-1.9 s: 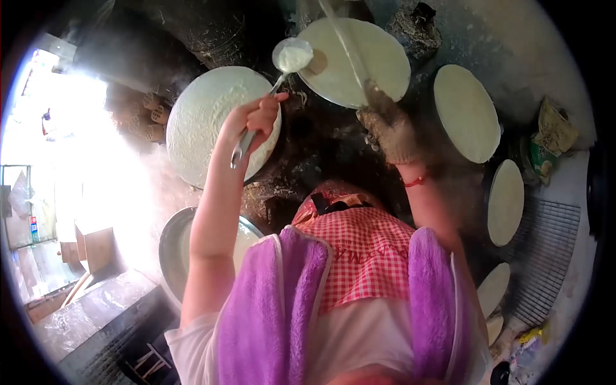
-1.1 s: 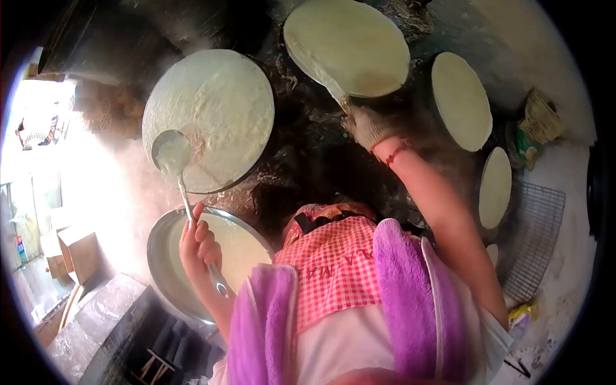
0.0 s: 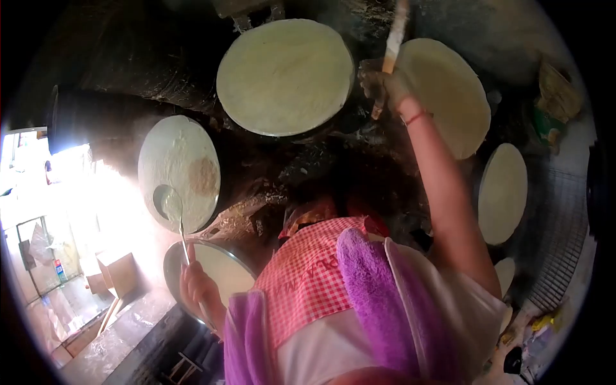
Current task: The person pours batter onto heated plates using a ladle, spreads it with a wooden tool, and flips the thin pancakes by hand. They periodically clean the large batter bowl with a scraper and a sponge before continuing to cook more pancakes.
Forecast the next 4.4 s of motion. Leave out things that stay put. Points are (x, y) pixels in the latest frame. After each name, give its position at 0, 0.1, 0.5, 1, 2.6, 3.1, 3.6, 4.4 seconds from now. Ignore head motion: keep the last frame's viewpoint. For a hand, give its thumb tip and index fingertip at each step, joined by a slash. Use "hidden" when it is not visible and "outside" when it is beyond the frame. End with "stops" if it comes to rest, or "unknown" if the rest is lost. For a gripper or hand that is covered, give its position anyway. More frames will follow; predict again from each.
metal ladle: (181, 231) (181, 236) (182, 256) (176, 245) hidden (513, 285) (504, 294) (489, 276)
long wooden spreader: (395, 40) (386, 22) (337, 8) outside hidden (517, 309) (494, 321) (491, 267)
thin round pancake: (285, 77) (285, 77) (287, 81) (274, 82) hidden (487, 316) (460, 366) (460, 366)
left hand: (182, 267)/(192, 244) (181, 274)/(190, 249) (189, 292)/(195, 267) (180, 273)/(186, 253) unknown
right hand: (374, 67)/(371, 70) (366, 60)/(373, 63) (336, 39)/(347, 36) (329, 24)/(341, 21) unknown

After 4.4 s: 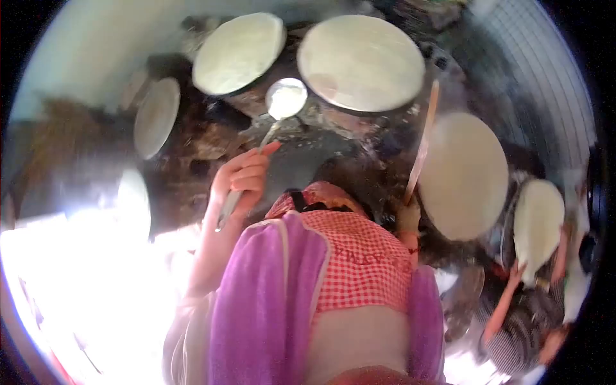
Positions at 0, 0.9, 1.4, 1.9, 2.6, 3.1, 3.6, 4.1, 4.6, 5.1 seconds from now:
metal ladle: (270, 133) (155, 135) (132, 134) (155, 111) (402, 153) (429, 160) (444, 169) (458, 170) (402, 157) (358, 161)
long wooden spreader: (424, 144) (290, 5) (278, 0) outside hidden hidden (538, 260) (509, 191) (483, 220) (444, 254)
thin round pancake: (239, 53) (234, 55) (231, 53) (236, 25) (554, 278) (544, 256) (556, 230) (517, 240) stops
left hand: (252, 151)/(276, 144) (147, 158)/(158, 150) (128, 155)/(135, 142) (154, 132)/(167, 124) (364, 152)/(385, 170) (399, 161)/(413, 177) (426, 174)/(437, 182) (445, 180)/(446, 185) (375, 161)/(395, 172) (313, 169)/(330, 172)
right hand: (397, 196)/(401, 190) (275, 28)/(289, 23) (261, 30)/(277, 17) (285, 22)/(302, 13) (570, 284)/(576, 266) (571, 266)/(577, 254) (558, 259)/(563, 255) (505, 237)/(509, 231) (456, 259)/(471, 253) (395, 277)/(412, 275)

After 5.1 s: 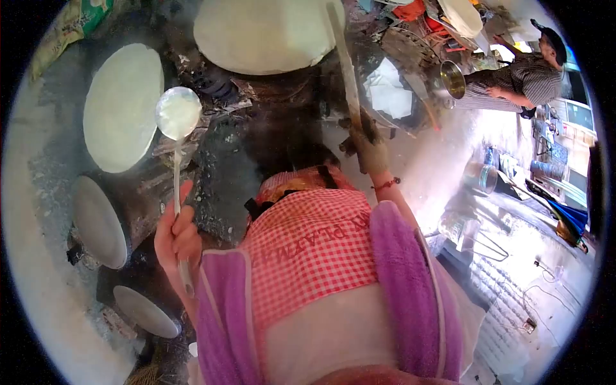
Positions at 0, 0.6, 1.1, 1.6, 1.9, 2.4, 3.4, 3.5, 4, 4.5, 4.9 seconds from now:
metal ladle: (177, 159) (242, 185) (212, 250) (241, 256) (271, 335) (340, 360) (331, 364) (336, 382) (340, 380) (341, 367) (334, 357)
long wooden spreader: (346, 67) (291, 75) (250, 84) (291, 73) (238, 221) (307, 345) (316, 348) (320, 368) (318, 364) (286, 377) (270, 336)
left hand: (168, 214)/(183, 191) (241, 246)/(262, 218) (219, 300)/(237, 282) (259, 294)/(263, 268) (282, 341)/(276, 335) (348, 357)/(341, 352) (332, 362)/(330, 359) (339, 378)/(336, 377) (349, 377)/(342, 380) (351, 363)/(343, 360) (344, 356)/(338, 353)
right hand: (350, 135)/(357, 113) (340, 77)/(335, 69) (320, 94)/(316, 85) (319, 106)/(317, 96) (317, 217)/(294, 206) (322, 336)/(310, 332) (318, 334)/(312, 338) (323, 352)/(316, 356) (307, 353)/(309, 350) (302, 365)/(291, 365) (296, 320)/(283, 318)

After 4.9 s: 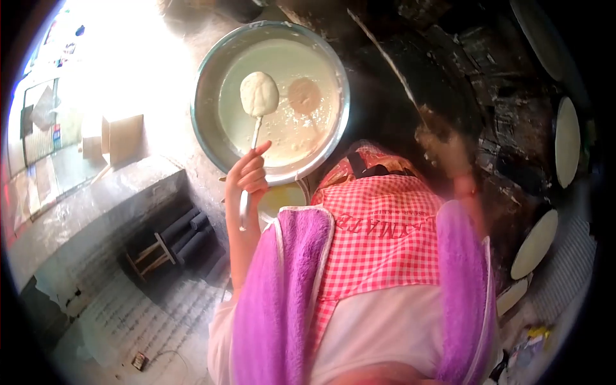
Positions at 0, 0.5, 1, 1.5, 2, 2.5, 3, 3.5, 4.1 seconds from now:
metal ladle: (256, 133) (217, 117) (427, 87) hidden hidden hidden hidden hidden hidden
long wooden spreader: (388, 61) (360, 83) (513, 130) (574, 130) (561, 76) (555, 57) hidden hidden hidden
left hand: (249, 153)/(268, 144) (211, 135)/(227, 123) (404, 86)/(420, 101) unknown
right hand: (421, 134)/(421, 114) (393, 126)/(387, 106) (494, 176)/(493, 164) (561, 152)/(557, 144) (551, 86)/(549, 84) (546, 64)/(545, 68) (549, 57)/(549, 61) (557, 65)/(553, 65) (549, 47)/(545, 46)

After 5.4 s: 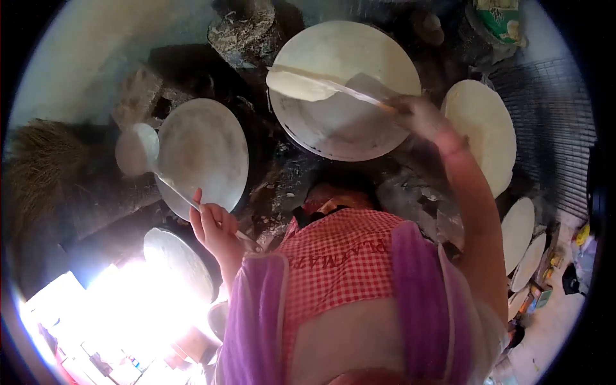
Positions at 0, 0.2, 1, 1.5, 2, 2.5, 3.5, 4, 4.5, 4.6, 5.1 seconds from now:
metal ladle: (171, 186) (191, 162) (296, 183) (198, 195) (182, 245) (206, 243) (326, 151) (358, 181) (184, 181) (155, 179) (199, 170)
long wooden spreader: (337, 88) (370, 64) (358, 148) (287, 129) (373, 134) (392, 134) (407, 121) (369, 128) (328, 122) (282, 124) (242, 154)
left hand: (203, 206)/(199, 191) (216, 187)/(212, 174) (293, 229)/(290, 205) (222, 228)/(229, 208) (200, 255)/(201, 242) (230, 257)/(231, 239) (329, 181)/(329, 166) (366, 187)/(372, 186) (182, 208)/(201, 189) (156, 198)/(172, 182) (197, 182)/(208, 173)
right hand: (397, 116)/(388, 100) (398, 102)/(393, 86) (405, 198)/(405, 187) (294, 172)/(295, 173) (385, 185)/(382, 190) (403, 185)/(406, 184) (403, 155)/(401, 144) (386, 182)/(383, 169) (351, 158)/(353, 142) (334, 163)/(333, 143) (284, 211)/(286, 197)

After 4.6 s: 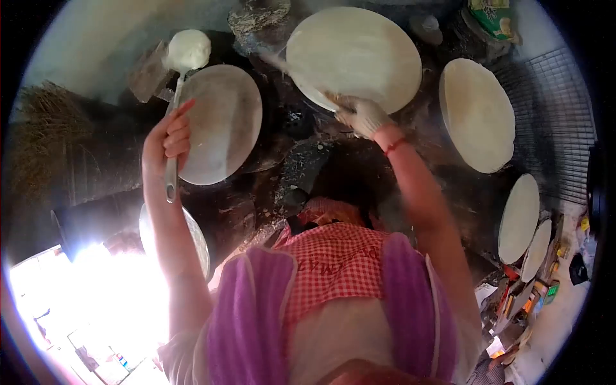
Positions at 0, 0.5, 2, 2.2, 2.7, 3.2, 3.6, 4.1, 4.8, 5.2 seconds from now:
metal ladle: (178, 94) (214, 116) (153, 242) (154, 249) (177, 288) (171, 287) (169, 287) (157, 270) (177, 197) (230, 201)
long wooden spreader: (298, 77) (258, 105) (198, 114) (210, 106) (207, 120) (204, 136) (189, 135) (203, 129) (198, 144) (295, 136)
left hand: (173, 113)/(193, 101) (211, 125)/(222, 122) (177, 252)/(174, 244) (182, 254)/(177, 246) (203, 285)/(197, 279) (195, 284)/(190, 279) (190, 280)/(185, 274) (175, 267)/(170, 261) (201, 219)/(183, 210) (251, 237)/(235, 221)
right hand: (345, 114)/(344, 98) (295, 159)/(298, 146) (233, 137)/(238, 124) (244, 117)/(246, 109) (247, 111)/(245, 102) (235, 142)/(233, 135) (229, 132)/(222, 125) (247, 106)/(236, 103) (243, 129)/(233, 125) (340, 168)/(335, 158)

